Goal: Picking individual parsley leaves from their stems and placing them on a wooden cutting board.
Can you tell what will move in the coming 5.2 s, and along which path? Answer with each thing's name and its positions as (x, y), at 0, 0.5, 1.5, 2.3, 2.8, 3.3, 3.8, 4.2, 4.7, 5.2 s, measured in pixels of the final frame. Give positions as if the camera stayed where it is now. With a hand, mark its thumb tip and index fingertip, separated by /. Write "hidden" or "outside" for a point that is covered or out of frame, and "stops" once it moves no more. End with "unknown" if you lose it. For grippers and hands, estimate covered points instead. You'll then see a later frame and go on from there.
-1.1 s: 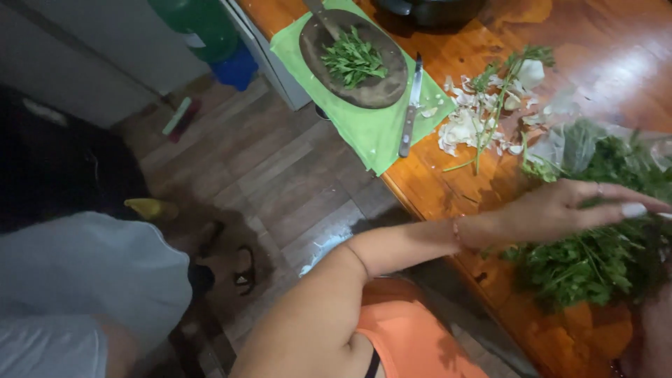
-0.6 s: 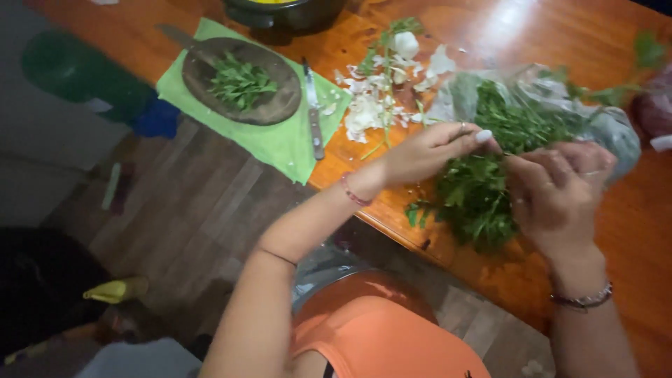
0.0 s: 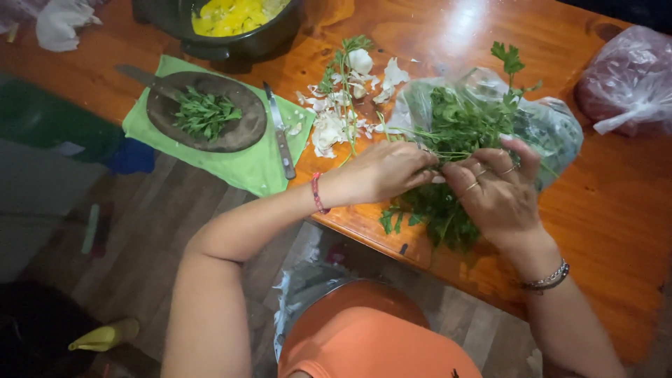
parsley sprig: (472, 150) (448, 177) (522, 210) (492, 194) (488, 190) (459, 218) (450, 222) (454, 218) (455, 217) (452, 224)
handful of parsley leaves: hidden hidden (338, 198) (379, 216) (389, 204) (418, 232) (415, 233) (411, 233) (408, 234) (402, 227)
left hand: (435, 177)/(424, 177) (422, 199)/(399, 200) (345, 196)/(343, 203) (384, 200)/(392, 212) (410, 199)/(414, 198) (437, 220)/(438, 217) (428, 227)/(431, 218) (431, 229)/(430, 222) (431, 239)/(426, 232) (414, 224)/(418, 215)
right hand: (451, 169)/(451, 170) (435, 185)/(433, 184) (512, 248)/(506, 249) (487, 191)/(500, 191) (496, 186)/(495, 187) (463, 226)/(447, 227) (465, 227)/(462, 229) (462, 223)/(461, 229) (466, 222)/(463, 226) (468, 223)/(465, 234)

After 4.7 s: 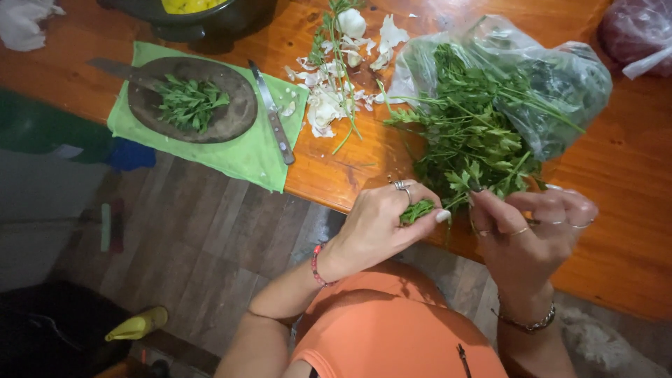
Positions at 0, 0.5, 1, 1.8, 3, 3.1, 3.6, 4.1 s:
parsley sprig: (466, 188) (464, 195) (439, 199) (426, 207) (447, 221) (453, 223) (491, 261) (495, 277)
handful of parsley leaves: (416, 211) (408, 203) (405, 191) (398, 170) (428, 228) (430, 227) (450, 264) (469, 280)
left hand: (441, 215)/(435, 207) (422, 199)/(425, 189) (393, 173)/(423, 161) (414, 173)/(417, 167) (436, 237)/(443, 220) (447, 240)/(450, 229) (466, 238)/(470, 269) (494, 287)/(491, 283)
right hand: (478, 192)/(476, 198) (481, 194)/(478, 206) (458, 208)/(452, 209) (441, 214)/(444, 211) (457, 218)/(458, 220) (464, 220)/(464, 223) (509, 267)/(507, 269) (505, 276)/(502, 273)

